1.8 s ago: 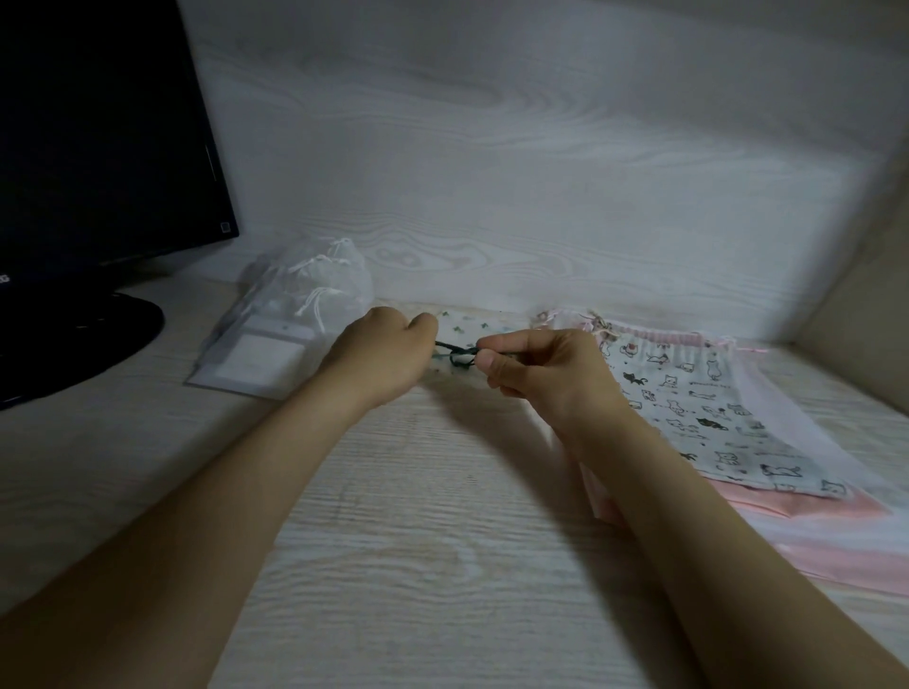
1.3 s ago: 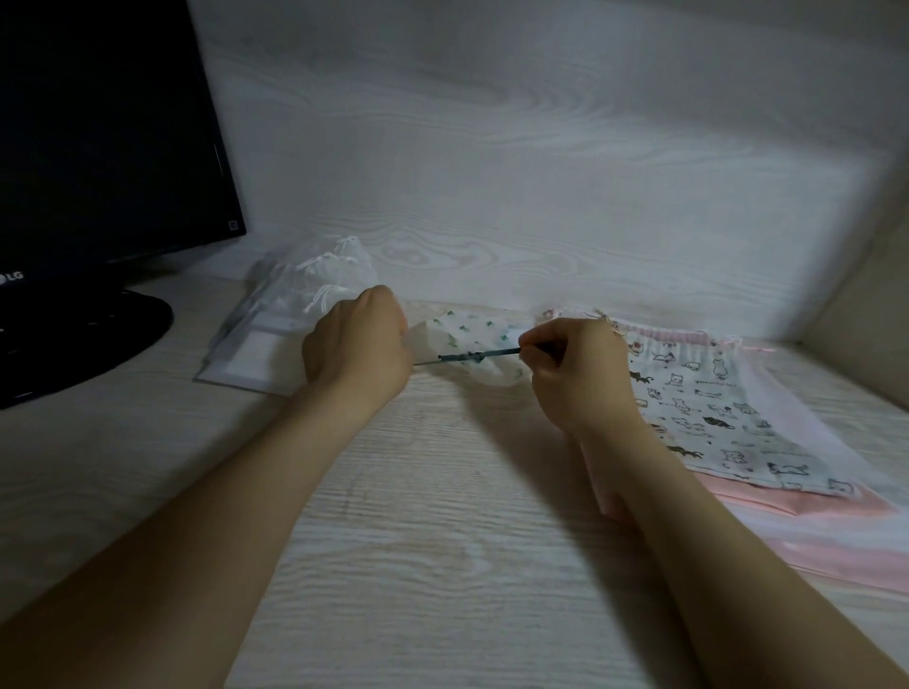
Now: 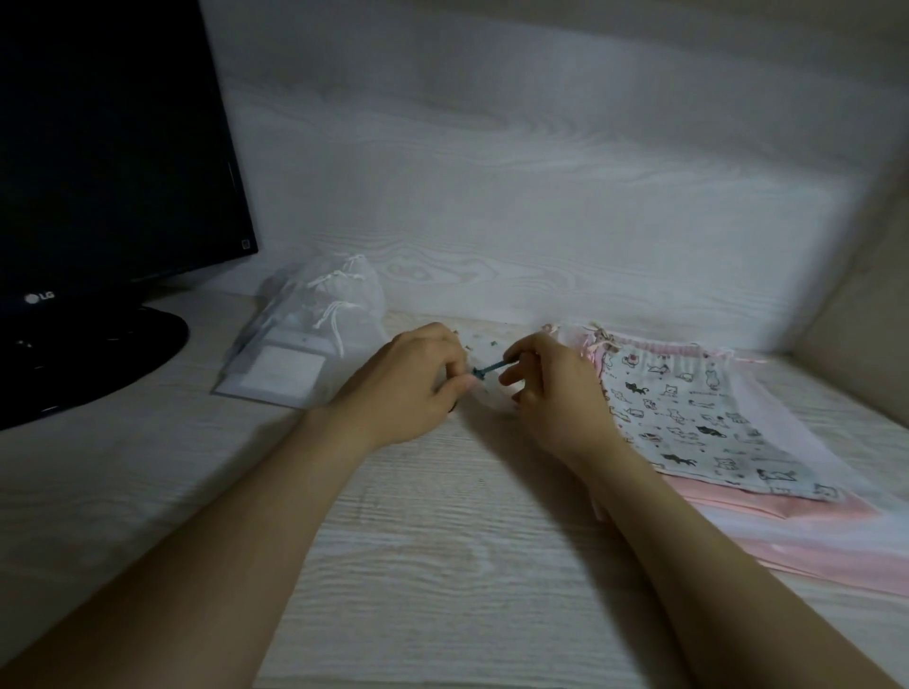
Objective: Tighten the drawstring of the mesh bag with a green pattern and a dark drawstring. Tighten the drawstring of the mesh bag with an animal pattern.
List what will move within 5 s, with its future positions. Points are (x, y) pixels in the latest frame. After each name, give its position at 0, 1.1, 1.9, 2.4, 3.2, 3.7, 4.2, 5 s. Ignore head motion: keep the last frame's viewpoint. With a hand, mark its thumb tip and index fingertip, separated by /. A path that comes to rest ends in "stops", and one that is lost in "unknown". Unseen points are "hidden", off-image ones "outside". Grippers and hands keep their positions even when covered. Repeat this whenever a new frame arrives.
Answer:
translucent green cactus-print drawstring bag: (483, 362) (458, 315) (333, 336) (295, 351) stops
white cat-print drawstring bag: (689, 420) (689, 420) (689, 420) (689, 420) (713, 423) (691, 401) (475, 341) (495, 366)
left hand: (474, 380)/(457, 393) (414, 252)/(415, 270) (306, 304)/(300, 308) (425, 357)/(427, 351) (525, 411)/(522, 400) (516, 402)/(508, 364) (426, 306)/(430, 304) (468, 327)/(487, 309)
right hand: (536, 372)/(512, 353) (533, 318)/(581, 261) (377, 373)/(361, 363) (457, 355)/(442, 353) (624, 388)/(608, 383) (606, 333)/(605, 310) (493, 371)/(493, 356) (482, 417)/(505, 400)

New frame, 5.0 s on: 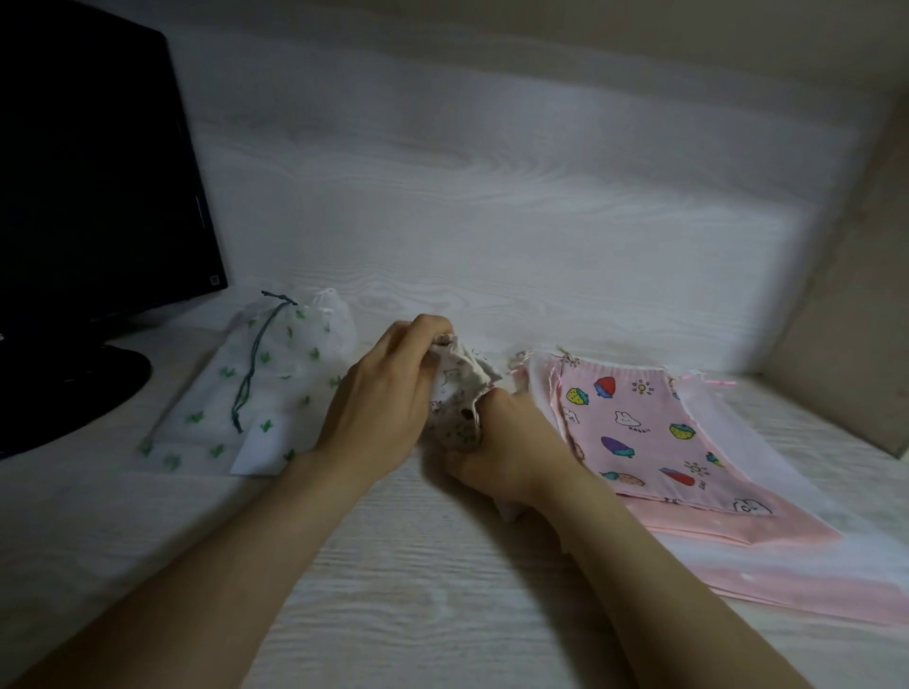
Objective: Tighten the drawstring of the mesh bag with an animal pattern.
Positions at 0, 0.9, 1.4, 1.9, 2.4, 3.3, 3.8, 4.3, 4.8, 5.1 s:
white cat-print drawstring bag: (457, 398) (438, 393) (435, 396) (431, 384) (430, 377) (414, 389) (416, 391) (429, 391) stops
left hand: (426, 359)/(447, 341) (432, 405)/(400, 406) (419, 415)/(398, 427) (347, 370)/(350, 362) (341, 350)/(363, 343) (312, 363)/(321, 341) (350, 335)/(357, 327) (372, 378)/(387, 380) (362, 361)/(386, 345) (391, 346)/(405, 316)
right hand: (447, 449)/(470, 431) (454, 413)/(481, 430) (503, 421)/(498, 426) (513, 383)/(505, 402) (525, 385)/(519, 364) (541, 379)/(509, 363) (482, 400)/(473, 393) (493, 407)/(498, 410) (491, 391)/(478, 391) (471, 376)/(454, 367)

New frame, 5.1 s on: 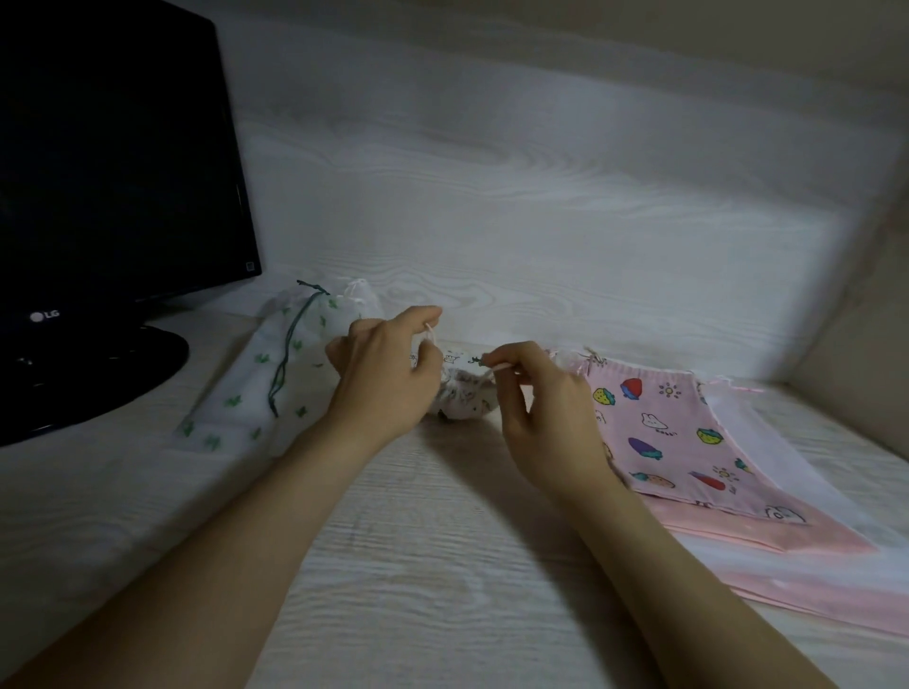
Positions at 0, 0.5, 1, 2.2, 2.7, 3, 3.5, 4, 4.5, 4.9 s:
white cat-print drawstring bag: (464, 388) (460, 410) (473, 422) (466, 438) (455, 439) (451, 429) (474, 424) (474, 424) (479, 414) (471, 414)
left hand: (429, 338)/(442, 309) (444, 363)/(470, 350) (472, 414)/(500, 361) (479, 415)/(488, 436) (483, 404)/(482, 432) (486, 399)/(488, 415) (476, 423)/(466, 377) (482, 399)/(484, 384) (461, 332)/(454, 411) (452, 374)/(446, 393)
right hand: (506, 371)/(490, 361) (484, 413)/(465, 425) (489, 394)/(469, 403) (518, 377)/(491, 356) (501, 391)/(486, 355) (475, 406)/(475, 387) (493, 388)/(491, 404) (494, 376)/(479, 395) (504, 366)/(493, 381) (499, 372)/(486, 395)

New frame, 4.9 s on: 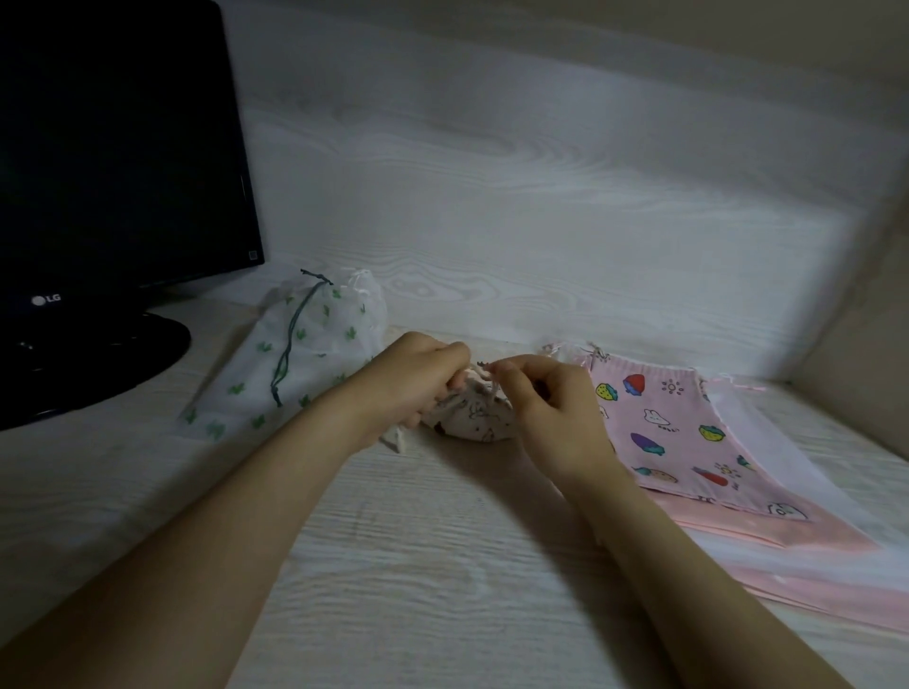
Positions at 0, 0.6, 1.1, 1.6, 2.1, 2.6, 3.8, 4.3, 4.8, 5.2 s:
white cat-print drawstring bag: (476, 406) (479, 401) (473, 405) (474, 408) (480, 409) (468, 418) (476, 433) (481, 432) stops
left hand: (457, 366)/(451, 384) (465, 372)/(460, 396) (472, 362)/(463, 382) (460, 369)/(453, 386) (474, 354)/(457, 378) (477, 342)/(462, 365) (483, 383)/(477, 394) (478, 410)/(478, 419) (481, 433)/(485, 442) (481, 410)/(483, 419)
right hand: (504, 364)/(490, 387) (522, 368)/(513, 382) (509, 387)/(499, 393) (504, 382)/(517, 403) (497, 369)/(508, 397) (476, 383)/(490, 407) (508, 372)/(501, 386) (522, 380)/(521, 362) (513, 365)/(513, 362) (519, 362)/(532, 316)

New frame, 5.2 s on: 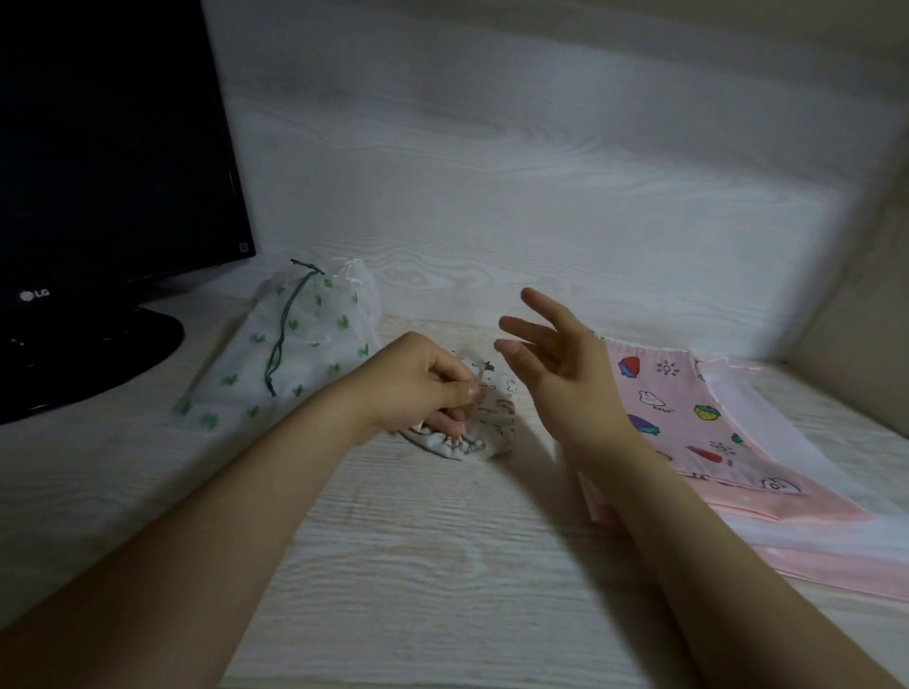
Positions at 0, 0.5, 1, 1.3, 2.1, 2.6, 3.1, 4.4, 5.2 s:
white cat-print drawstring bag: (481, 415) (465, 421) (464, 416) (464, 411) (476, 406) (474, 405) (478, 398) (456, 391) (467, 368)
left hand: (475, 394)/(477, 403) (482, 373)/(487, 381) (463, 405)/(482, 400) (465, 396)/(455, 362) (480, 382)/(487, 369) (480, 361)/(441, 394) (449, 351)/(459, 353) (394, 366)/(411, 354) (432, 368)/(441, 343)
right hand: (511, 345)/(523, 299) (475, 392)/(472, 374) (489, 389)/(473, 390) (481, 390)/(474, 397) (488, 376)/(482, 399) (488, 373)/(480, 387) (492, 370)/(485, 380) (494, 382)/(483, 371) (509, 345)/(503, 338)

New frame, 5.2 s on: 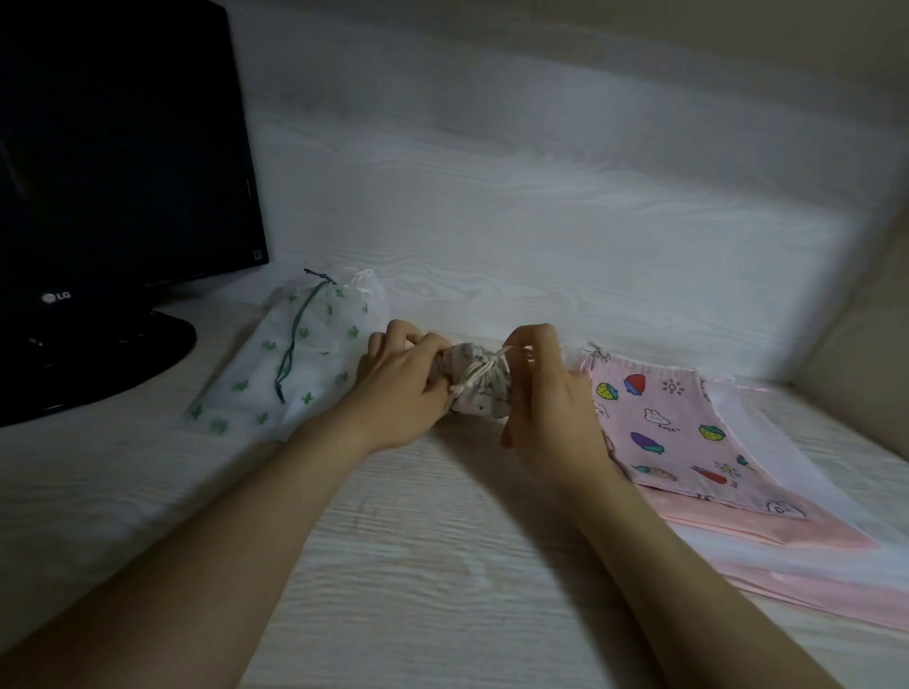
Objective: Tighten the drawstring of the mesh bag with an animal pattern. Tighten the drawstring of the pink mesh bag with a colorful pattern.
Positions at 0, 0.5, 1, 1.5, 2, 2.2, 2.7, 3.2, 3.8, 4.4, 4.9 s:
white cat-print drawstring bag: (474, 381) (480, 356) (370, 348) (330, 369) (307, 368) stops
pink drawstring bag with colorful print: (672, 435) (672, 435) (672, 435) (672, 435) (672, 435) (672, 435) (682, 439) (584, 386) (497, 360) (479, 374) (477, 389)
left hand: (440, 380)/(450, 356) (454, 274)/(452, 300) (325, 229)/(314, 249) (330, 355)/(315, 315) (377, 340)/(381, 331) (457, 388)/(472, 384) (545, 445)/(538, 439) (545, 411)/(532, 378) (450, 331)/(445, 318) (474, 322)/(464, 327) (446, 381)/(474, 358)
right hand: (517, 361)/(512, 353) (543, 309)/(545, 303) (412, 274)/(402, 272) (361, 364)/(359, 310) (432, 345)/(422, 332) (506, 380)/(490, 365) (614, 424)/(603, 410) (623, 341)/(615, 334) (540, 372)/(531, 324) (516, 406)/(489, 383) (480, 385)/(477, 369)

